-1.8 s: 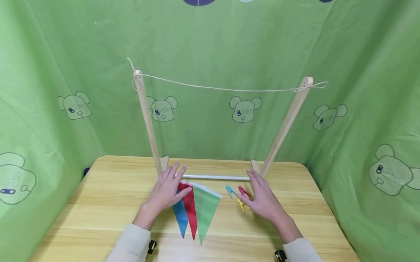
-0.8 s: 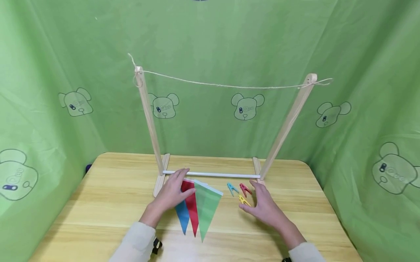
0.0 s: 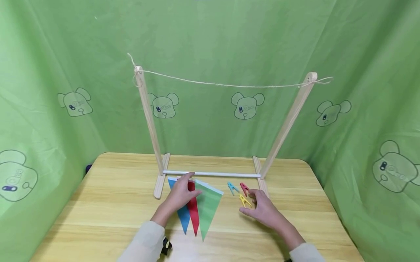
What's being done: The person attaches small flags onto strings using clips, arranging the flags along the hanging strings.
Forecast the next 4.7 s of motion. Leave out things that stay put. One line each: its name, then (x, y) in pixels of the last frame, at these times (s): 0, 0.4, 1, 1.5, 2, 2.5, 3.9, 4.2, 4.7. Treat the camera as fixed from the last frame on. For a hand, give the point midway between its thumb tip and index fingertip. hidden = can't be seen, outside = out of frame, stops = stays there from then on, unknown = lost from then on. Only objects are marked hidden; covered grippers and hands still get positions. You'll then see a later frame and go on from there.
left hand: (209, 181) (209, 180) (210, 181) (210, 182) (210, 182) (210, 182) (211, 186) (211, 188) (210, 190)

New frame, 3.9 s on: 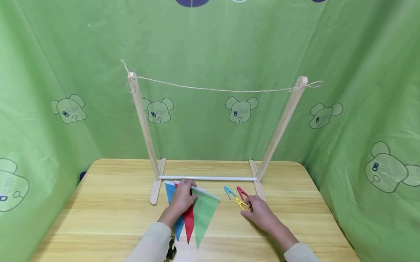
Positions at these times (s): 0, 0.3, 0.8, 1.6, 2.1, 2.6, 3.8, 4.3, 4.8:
green triangular flag: (203, 212) (204, 212) (203, 213) (206, 214) (207, 212) (207, 210) (205, 206) (204, 202) (207, 197)
yellow clothespin: (242, 205) (242, 205) (242, 205) (242, 204) (243, 203) (243, 202) (244, 196) (245, 194) (246, 190)
left hand: (207, 190) (207, 192) (207, 194) (208, 195) (209, 193) (211, 191) (210, 187) (210, 183) (212, 180)
right hand: (253, 208) (253, 208) (253, 208) (255, 208) (256, 206) (256, 204) (256, 197) (259, 195) (258, 190)

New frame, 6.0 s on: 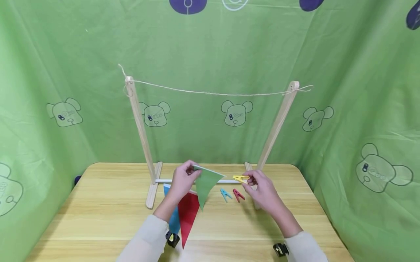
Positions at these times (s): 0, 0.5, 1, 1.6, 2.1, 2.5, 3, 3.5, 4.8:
green triangular flag: (206, 183) (208, 179) (209, 176) (210, 172) (209, 169) (210, 166) (213, 164) (218, 157) (229, 143)
yellow clothespin: (241, 179) (243, 174) (244, 170) (245, 166) (246, 161) (247, 157) (250, 151) (255, 141) (264, 118)
left hand: (212, 169) (213, 166) (213, 164) (215, 160) (217, 156) (217, 155) (219, 151) (222, 144) (232, 127)
right hand: (253, 179) (254, 174) (256, 170) (257, 167) (258, 162) (260, 158) (262, 152) (267, 142) (275, 118)

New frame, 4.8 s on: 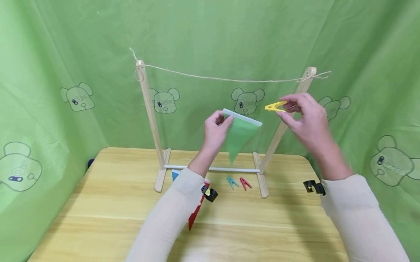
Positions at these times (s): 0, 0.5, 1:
green triangular flag: (239, 132) (248, 125) (255, 121)
yellow clothespin: (276, 107) (282, 96) (291, 87)
left hand: (242, 117) (248, 110) (254, 105)
right hand: (288, 108) (296, 97) (305, 87)

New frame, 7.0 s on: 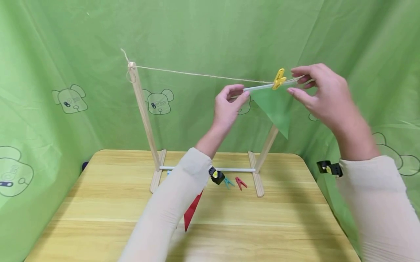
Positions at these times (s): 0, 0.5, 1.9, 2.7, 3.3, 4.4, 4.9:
red triangular flag: (194, 207) (194, 207) (194, 207) (194, 207) (194, 207) (194, 207) (192, 196)
left hand: (256, 90) (249, 96) (225, 135) (211, 154) (201, 164) (194, 173) (193, 176)
right hand: (300, 83) (298, 100) (266, 143) (257, 163) (253, 175) (251, 185) (251, 186)

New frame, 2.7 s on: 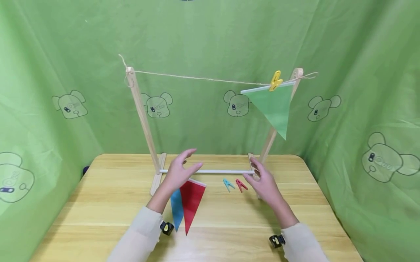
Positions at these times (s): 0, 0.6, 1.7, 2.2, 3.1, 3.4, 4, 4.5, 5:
left hand: (210, 156) (201, 166) (194, 175) (193, 178) (195, 180) (195, 179) (194, 179) (193, 183) (194, 183)
right hand: (257, 165) (253, 176) (251, 186) stops

